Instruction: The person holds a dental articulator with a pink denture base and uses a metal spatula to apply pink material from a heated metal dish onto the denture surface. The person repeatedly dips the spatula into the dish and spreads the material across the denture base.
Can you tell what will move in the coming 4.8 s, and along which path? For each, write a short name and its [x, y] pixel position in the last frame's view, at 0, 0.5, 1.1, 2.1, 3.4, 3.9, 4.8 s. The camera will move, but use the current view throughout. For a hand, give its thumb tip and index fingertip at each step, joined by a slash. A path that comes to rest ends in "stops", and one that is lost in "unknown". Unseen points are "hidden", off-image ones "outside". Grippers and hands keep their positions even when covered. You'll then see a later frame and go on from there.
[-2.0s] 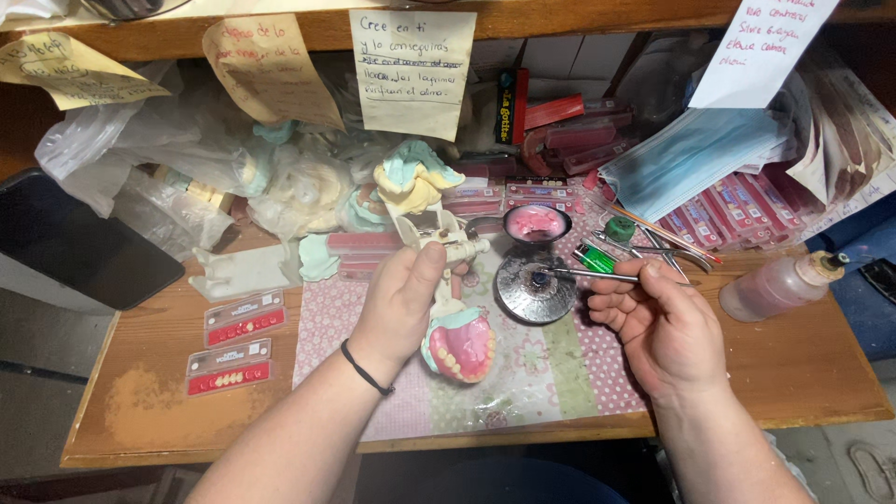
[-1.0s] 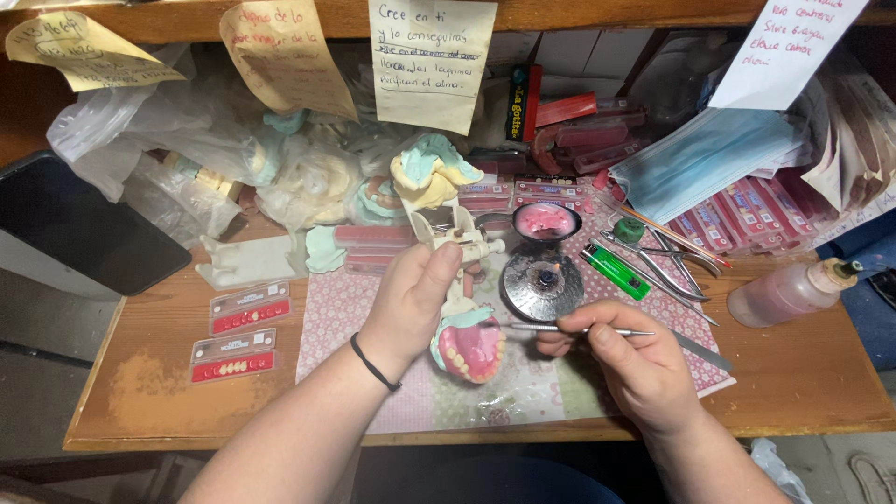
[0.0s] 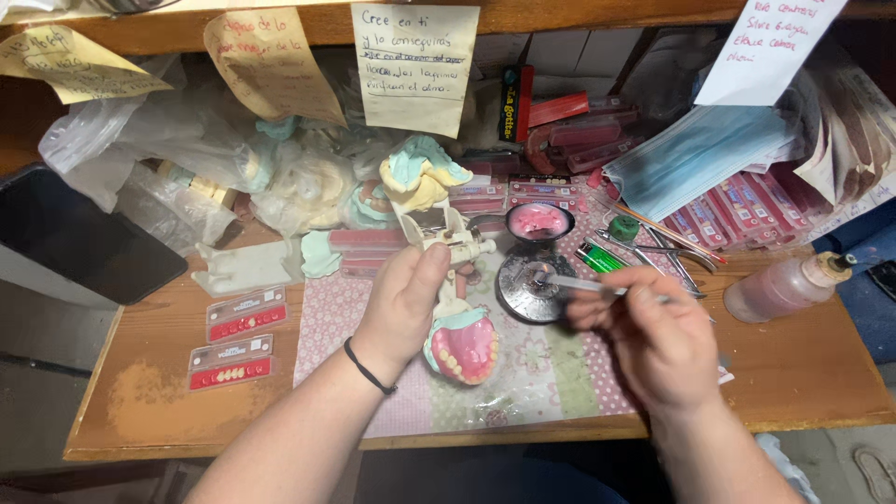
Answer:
thin metal wax spatula: [605, 288] [647, 251] [625, 256] [639, 252] [627, 250] [637, 261] [620, 284]
left hand: [441, 247]/[457, 293] [438, 247]/[457, 292] [437, 246]/[430, 295] [438, 247]/[438, 295] [438, 247]/[436, 294] [435, 247]/[453, 294] [434, 242]/[457, 281]
right hand: [637, 291]/[604, 281] [668, 248]/[645, 241] [642, 257]/[622, 249] [668, 249]/[640, 245] [651, 245]/[624, 240] [665, 256]/[632, 251] [657, 281]/[625, 276]

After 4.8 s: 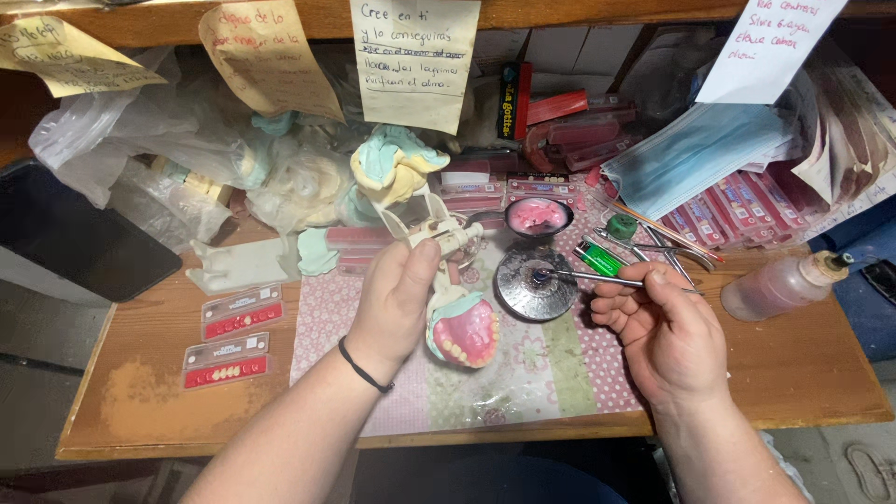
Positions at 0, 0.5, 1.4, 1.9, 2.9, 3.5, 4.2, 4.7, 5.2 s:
white dental articulator with casts and pink denture: [437, 245] [436, 245] [431, 242] [429, 236] [429, 237] [426, 232] [431, 235] [431, 248] [405, 296]
thin metal wax spatula: [619, 281] [565, 340] [580, 360] [654, 306] [633, 284] [619, 264] stops
left hand: [433, 239]/[456, 278] [430, 244]/[460, 276] [421, 239]/[461, 269] [426, 242]/[455, 268] [423, 241]/[453, 255] [418, 237]/[453, 241] [420, 240]/[455, 239] [437, 261]/[470, 241] [416, 310]/[433, 268]
right hand: [656, 278]/[624, 274] [594, 348]/[566, 340] [607, 369]/[575, 364] [679, 288]/[654, 305] [643, 259]/[611, 276] [636, 258]/[603, 250] [631, 263]/[600, 255] [631, 259]/[605, 255] [636, 256]/[607, 257]

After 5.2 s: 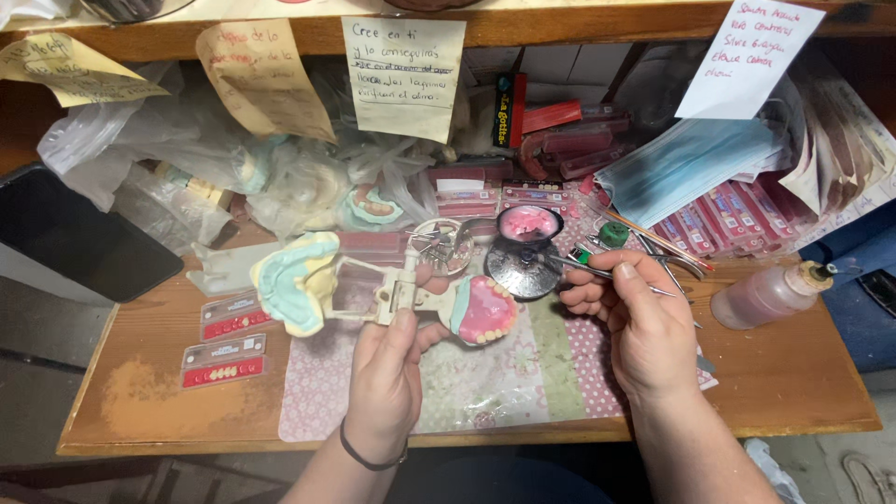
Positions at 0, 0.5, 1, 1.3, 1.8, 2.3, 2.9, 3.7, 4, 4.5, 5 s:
thin metal wax spatula: [605, 273] [639, 292] [585, 318] [584, 329] [587, 332] [584, 341] [584, 342] [583, 345] stops
right hand: [621, 263]/[594, 264] [657, 279]/[627, 281] [608, 315]/[582, 319] [603, 328]/[579, 329] [605, 334]/[584, 333] [606, 345]/[581, 346] [603, 347]/[579, 347] [603, 350]/[576, 351] stops

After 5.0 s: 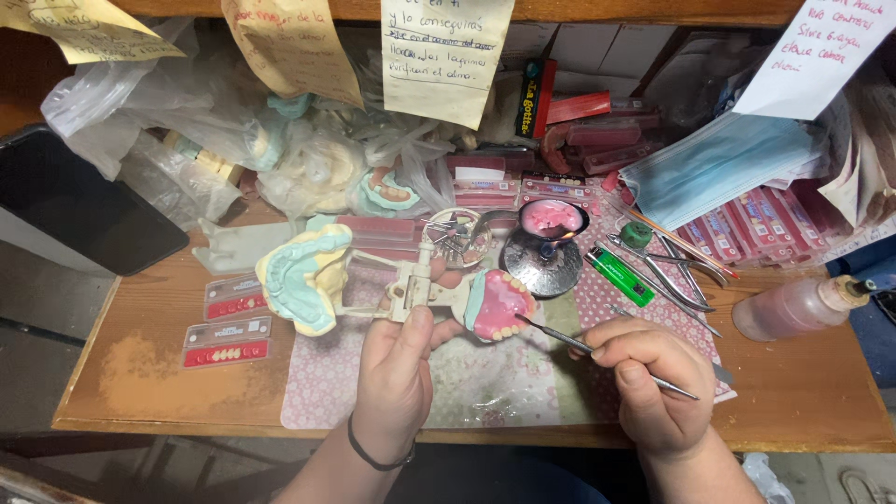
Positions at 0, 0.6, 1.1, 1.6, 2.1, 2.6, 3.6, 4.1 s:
thin metal wax spatula: [608, 357] [608, 350] [640, 303] [669, 296] [667, 296] [661, 259] [641, 259] [592, 321]
right hand: [629, 363]/[601, 361] [627, 358]/[600, 350] [651, 295]/[627, 297] [695, 289]/[666, 289] [705, 289]/[673, 290] [700, 252]/[661, 251] [674, 255]/[640, 250] [625, 324]/[596, 322]

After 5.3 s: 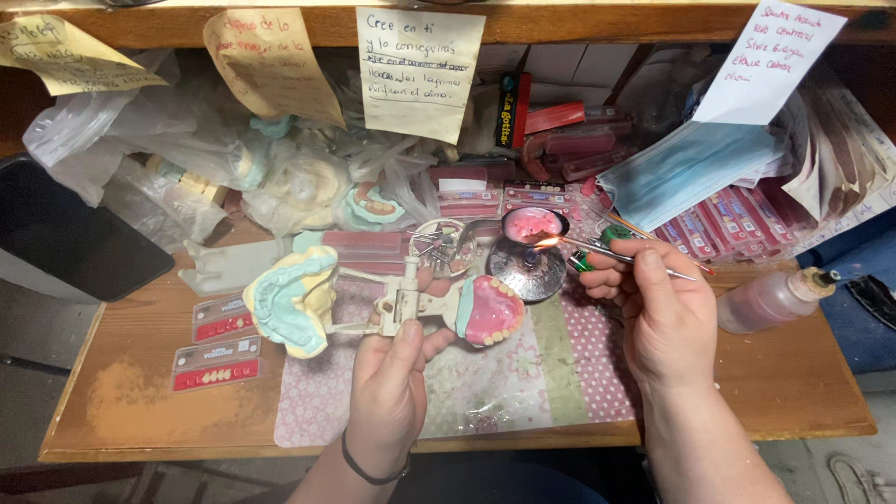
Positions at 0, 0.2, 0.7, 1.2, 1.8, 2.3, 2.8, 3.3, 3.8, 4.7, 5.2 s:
thin metal wax spatula: [622, 258] [620, 258] [571, 320] [577, 323] [590, 324] [619, 256] [607, 294] [563, 325] [572, 321] [613, 257] [573, 321]
right hand: [647, 249]/[617, 247] [641, 251]/[614, 246] [599, 320]/[574, 317] [605, 322]/[581, 320] [618, 321]/[592, 322] [645, 249]/[619, 249] [634, 292]/[605, 287] [589, 328]/[565, 324] [600, 322]/[577, 317] [646, 254]/[616, 250] [606, 321]/[578, 317]

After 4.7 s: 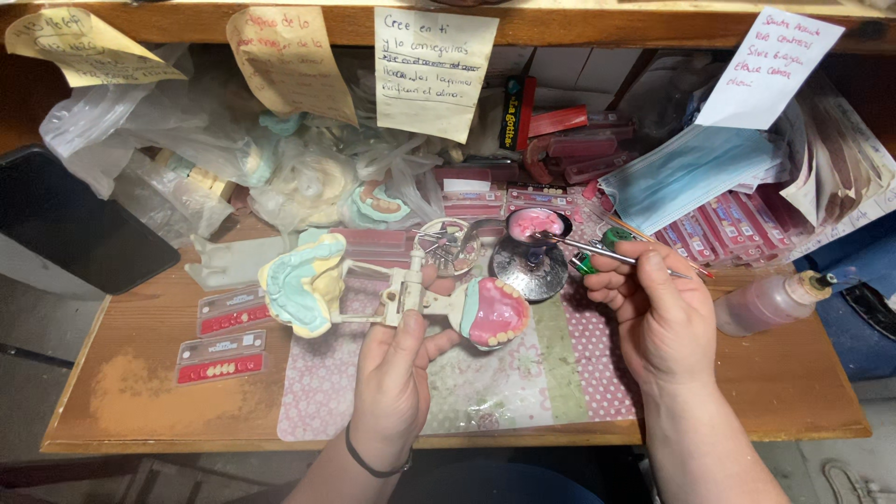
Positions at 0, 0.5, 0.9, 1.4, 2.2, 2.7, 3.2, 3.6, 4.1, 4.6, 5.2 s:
thin metal wax spatula: [616, 256] [577, 317] [583, 318] [589, 326] [613, 256] [563, 318] [571, 319] [626, 285] [616, 257] [604, 295] [590, 318]
left hand: [414, 313]/[431, 271] [416, 315]/[431, 272] [417, 314]/[431, 270] [418, 312]/[434, 270] [420, 319]/[432, 274] [421, 320]/[427, 275] [421, 320]/[429, 274] [418, 322]/[439, 320] [419, 321]/[422, 272] [418, 320]/[443, 300] [419, 321]/[426, 275]
right hand: [649, 253]/[619, 249] [609, 317]/[582, 314] [614, 317]/[587, 315] [619, 325]/[596, 326] [640, 252]/[615, 246] [598, 321]/[571, 314] [603, 322]/[579, 316] [661, 284]/[631, 281] [642, 251]/[617, 247] [644, 290]/[613, 288] [620, 323]/[598, 320]

